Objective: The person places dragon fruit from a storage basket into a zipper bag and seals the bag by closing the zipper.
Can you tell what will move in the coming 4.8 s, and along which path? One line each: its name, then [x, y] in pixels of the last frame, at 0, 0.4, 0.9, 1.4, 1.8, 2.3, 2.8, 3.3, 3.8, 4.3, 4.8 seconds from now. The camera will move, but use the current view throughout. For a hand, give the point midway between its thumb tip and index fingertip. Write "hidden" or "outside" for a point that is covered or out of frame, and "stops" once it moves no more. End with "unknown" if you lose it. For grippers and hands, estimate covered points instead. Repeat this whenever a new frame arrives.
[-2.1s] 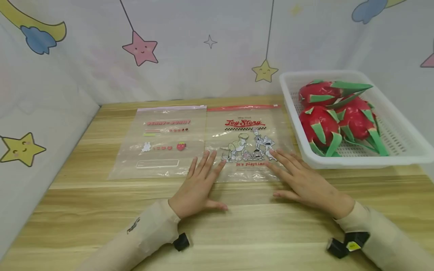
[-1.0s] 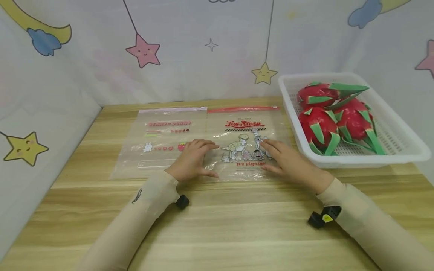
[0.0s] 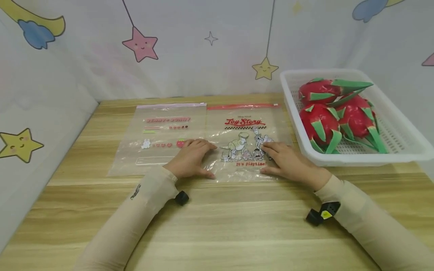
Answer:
clear Toy Story zipper bag with red zipper: [245, 141] [245, 147] [245, 153] [246, 158] [247, 164] [247, 174] [249, 184] [251, 192] stops
left hand: [213, 162] [213, 169] [211, 180] [210, 187] [208, 194] [206, 203] [206, 217] [206, 228] [208, 219] [211, 187] [212, 162]
right hand: [257, 158] [258, 164] [257, 171] [258, 177] [258, 183] [259, 191] [261, 200] [263, 207] [265, 207] [262, 185] [258, 168]

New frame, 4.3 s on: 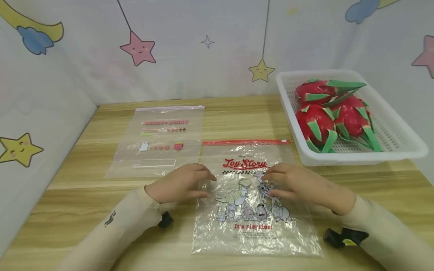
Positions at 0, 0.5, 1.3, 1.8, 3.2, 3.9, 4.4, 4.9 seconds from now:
clear Toy Story zipper bag with red zipper: [250, 194] [250, 194] [249, 193] [247, 193] [246, 196] [237, 202] [221, 193] [230, 178]
left hand: [209, 188] [210, 163] [208, 145] [207, 146] [205, 142] [192, 146] [188, 131] [186, 123]
right hand: [260, 185] [255, 168] [252, 143] [256, 143] [256, 143] [249, 147] [253, 138] [268, 119]

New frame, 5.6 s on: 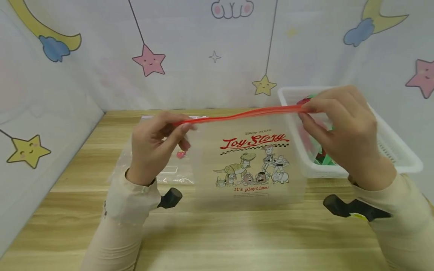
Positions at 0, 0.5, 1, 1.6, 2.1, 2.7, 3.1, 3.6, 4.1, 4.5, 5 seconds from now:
clear Toy Story zipper bag with red zipper: [250, 162] [249, 171] [249, 182] [249, 187] [252, 190] [249, 181] [243, 170] [243, 162] [245, 168] [246, 181] [246, 181]
left hand: [188, 125] [202, 132] [215, 142] [222, 147] [225, 154] [227, 158] [224, 160] [223, 158] [217, 157] [223, 166] [221, 170]
right hand: [297, 109] [289, 126] [279, 139] [261, 154] [246, 161] [244, 162] [242, 164] [240, 163] [243, 173] [247, 184] [242, 178]

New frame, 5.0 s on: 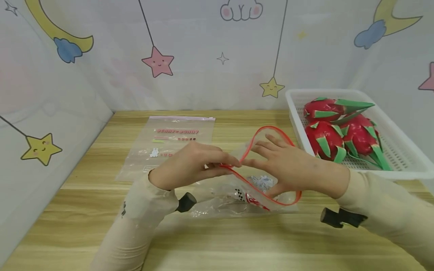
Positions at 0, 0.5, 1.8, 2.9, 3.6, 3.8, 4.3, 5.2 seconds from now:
clear Toy Story zipper bag with red zipper: [254, 183] [256, 181] [261, 173] stops
red dragon fruit with green leaves: [325, 139] [325, 139] [325, 139] [325, 139] [319, 134] [319, 132] [320, 132] [324, 122]
right hand: [249, 180] [245, 176] [286, 131] [313, 126] [313, 133] [316, 134] [316, 133] [321, 119]

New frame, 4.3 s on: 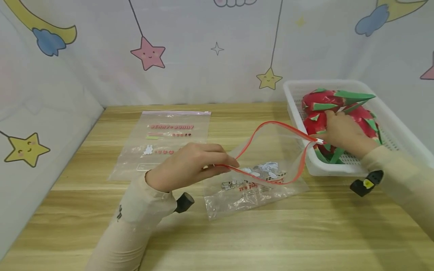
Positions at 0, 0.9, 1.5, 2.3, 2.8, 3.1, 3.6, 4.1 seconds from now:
clear Toy Story zipper bag with red zipper: [262, 169] [261, 170] [260, 170] [258, 170] [258, 170] [258, 170] [254, 176] [245, 178]
red dragon fruit with green leaves: [321, 129] [326, 119] [328, 117] [336, 104] [332, 104] [316, 112] [284, 141] [267, 156]
left hand: [229, 171] [227, 169] [228, 166] [228, 164] [228, 164] [228, 163] [228, 163] [229, 159]
right hand: [315, 127] [320, 113] [323, 107] [338, 89] [338, 88] [326, 104] [296, 131] [276, 145]

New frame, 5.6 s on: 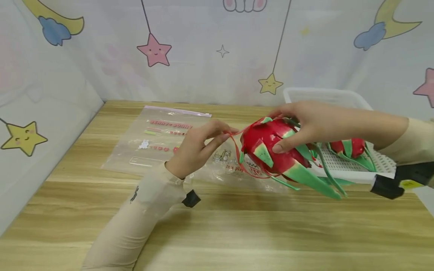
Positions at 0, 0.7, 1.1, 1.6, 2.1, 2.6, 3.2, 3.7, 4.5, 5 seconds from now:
clear Toy Story zipper bag with red zipper: [234, 161] [244, 168] [243, 168] [249, 170] [251, 174] stops
red dragon fruit with green leaves: [275, 146] [268, 147] [262, 151] [251, 161] [249, 168] [247, 173] [245, 172] [244, 169] stops
left hand: [227, 136] [228, 136] [227, 135] [225, 133] [223, 138] [217, 147] [215, 147] [211, 142] stops
right hand: [264, 134] [253, 138] [248, 144] [240, 151] [237, 162] [233, 166] [232, 160] [235, 157] [273, 137] [291, 167]

